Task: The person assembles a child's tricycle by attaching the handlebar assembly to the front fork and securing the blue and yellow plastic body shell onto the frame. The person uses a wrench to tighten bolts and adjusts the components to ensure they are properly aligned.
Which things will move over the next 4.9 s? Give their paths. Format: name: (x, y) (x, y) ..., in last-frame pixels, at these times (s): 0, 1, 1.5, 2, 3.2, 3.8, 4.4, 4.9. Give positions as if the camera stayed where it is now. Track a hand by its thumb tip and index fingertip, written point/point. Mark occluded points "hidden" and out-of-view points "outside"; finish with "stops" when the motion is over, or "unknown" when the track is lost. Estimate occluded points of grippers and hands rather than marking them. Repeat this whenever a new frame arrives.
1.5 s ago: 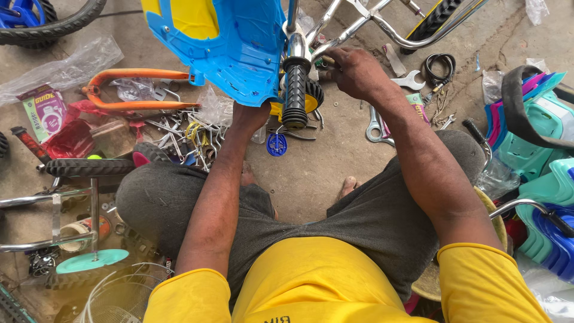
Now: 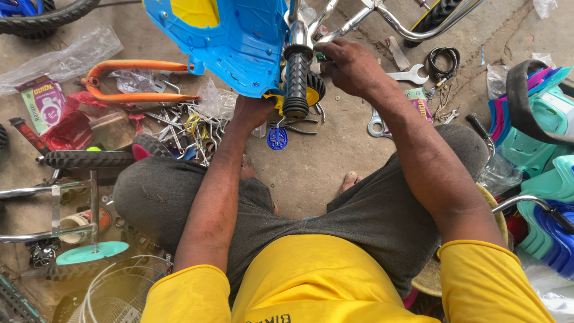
chrome child's tricycle with yellow wheels: (305, 40) (298, 43) (299, 37) (294, 35) (293, 39) (284, 44) stops
blue and yellow plastic body shell: (224, 34) (215, 32) (217, 28) (218, 25) (223, 26) (211, 14) (221, 22) (226, 37)
left hand: (273, 101)/(272, 92) (266, 102)/(266, 93) (272, 102)/(274, 90) (281, 105)/(272, 99) (263, 89)/(258, 81) (244, 76)/(236, 65) (256, 97)/(243, 73) (252, 89)/(246, 85)
right hand: (322, 66)/(315, 48) (299, 73)/(294, 67) (300, 65)/(291, 54) (301, 65)/(293, 42) (303, 74)/(302, 69) (308, 70)/(306, 66) (279, 93)/(284, 58) (289, 65)/(288, 51)

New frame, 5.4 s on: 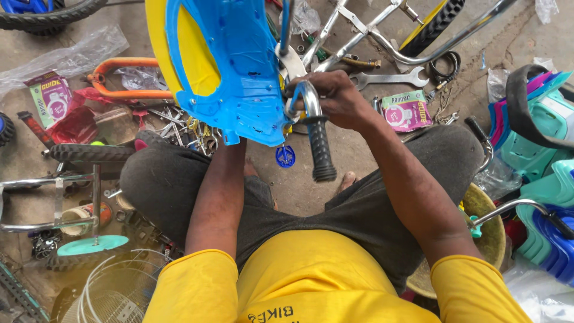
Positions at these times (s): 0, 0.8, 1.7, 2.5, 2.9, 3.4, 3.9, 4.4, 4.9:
chrome child's tricycle with yellow wheels: (294, 67) (302, 64) (301, 67) (295, 65) (297, 49) (316, 55) (327, 56) (314, 59) (323, 59)
blue and yellow plastic body shell: (222, 63) (227, 48) (217, 58) (280, 101) (355, 72) (390, 89) (403, 97) (391, 103) (396, 88)
left hand: (248, 75)/(248, 71) (264, 62)/(265, 61) (262, 74)/(266, 73) (253, 71)/(261, 71) (260, 85)/(268, 81) (280, 83)/(284, 84) (290, 91)/(290, 85) (273, 79)/(275, 75) (289, 107)/(295, 103)
right hand: (298, 109)/(289, 90) (306, 44)/(299, 38) (305, 42)/(303, 38) (418, 61)/(429, 29) outside (295, 140)/(297, 128) (310, 119)/(305, 121) (316, 123)/(317, 113) (325, 125)/(322, 115)

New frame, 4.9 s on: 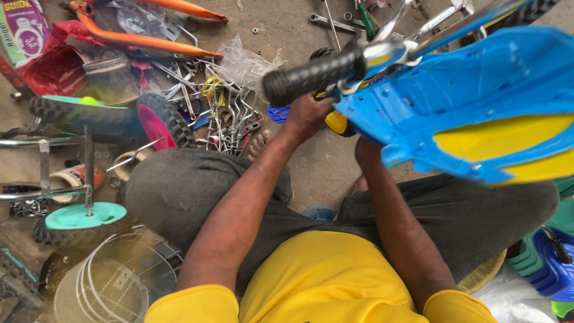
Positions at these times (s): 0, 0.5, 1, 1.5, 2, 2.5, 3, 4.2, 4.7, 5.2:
chrome child's tricycle with yellow wheels: (381, 54) (448, 85) (456, 108) (450, 99) (452, 95) (452, 102) stops
blue and yellow plastic body shell: (462, 108) outside (569, 189) (564, 183) (561, 173) (561, 180) (565, 183) (561, 181) (560, 181) (566, 185)
left hand: (331, 105)/(338, 101) (397, 130)/(413, 110) (422, 133)/(428, 126) (415, 151)/(420, 133) (415, 158)/(422, 135) (414, 151)/(420, 137) (415, 156)/(422, 141) (411, 159)/(415, 145) (411, 157)/(417, 141) (410, 161)/(416, 138)
right hand: (364, 128)/(364, 117) (441, 130)/(443, 124) (435, 158)/(433, 150) (423, 144)/(423, 140) (422, 144)/(425, 139) (421, 146)/(425, 143) (424, 149)/(423, 145) (423, 150)/(425, 146) (421, 150)/(425, 146) (427, 159)/(431, 151)

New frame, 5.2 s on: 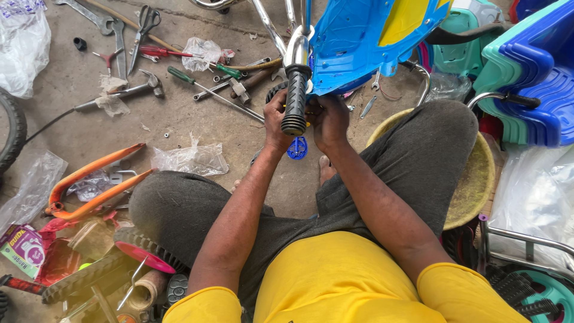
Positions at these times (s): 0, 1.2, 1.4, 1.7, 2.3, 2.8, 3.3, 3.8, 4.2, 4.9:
chrome child's tricycle with yellow wheels: (298, 52) (300, 61) (293, 67) (290, 62) (288, 52) (290, 46) (289, 52) (290, 49) (287, 48) (276, 30)
blue and yellow plastic body shell: (377, 38) (371, 51) (426, 62) (417, 58) (379, 54) stops
left hand: (308, 108)/(300, 91) (271, 70)/(278, 79) (253, 65)/(262, 76) (247, 77)/(259, 73) (282, 89)/(284, 84) (277, 81)/(278, 79) (300, 131)/(294, 125) (302, 98)/(275, 87) (273, 84)/(266, 74) (268, 49)/(269, 47)
right hand: (321, 98)/(321, 92) (373, 68)/(372, 56) (433, 45)/(430, 32) (367, 53)/(365, 52) (345, 31)/(347, 28) (298, 75)/(298, 78) (299, 109)/(290, 124) (294, 125)/(296, 124) (292, 143)/(294, 141) (289, 68)/(280, 57)

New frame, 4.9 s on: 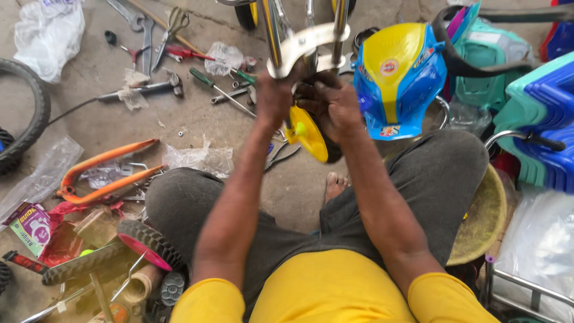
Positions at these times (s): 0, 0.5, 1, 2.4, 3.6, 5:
chrome child's tricycle with yellow wheels: (307, 47) (305, 23) (281, 18) outside stops
left hand: (298, 63)/(298, 62) outside/(284, 6) outside/(270, 0) (293, 5)/outside (296, 5)/outside (292, 10)/outside
right hand: (316, 83)/(308, 72) (338, 63)/(335, 51) (357, 20)/(358, 15) (309, 12)/(295, 9) outside/(301, 7) (310, 21)/(299, 7)

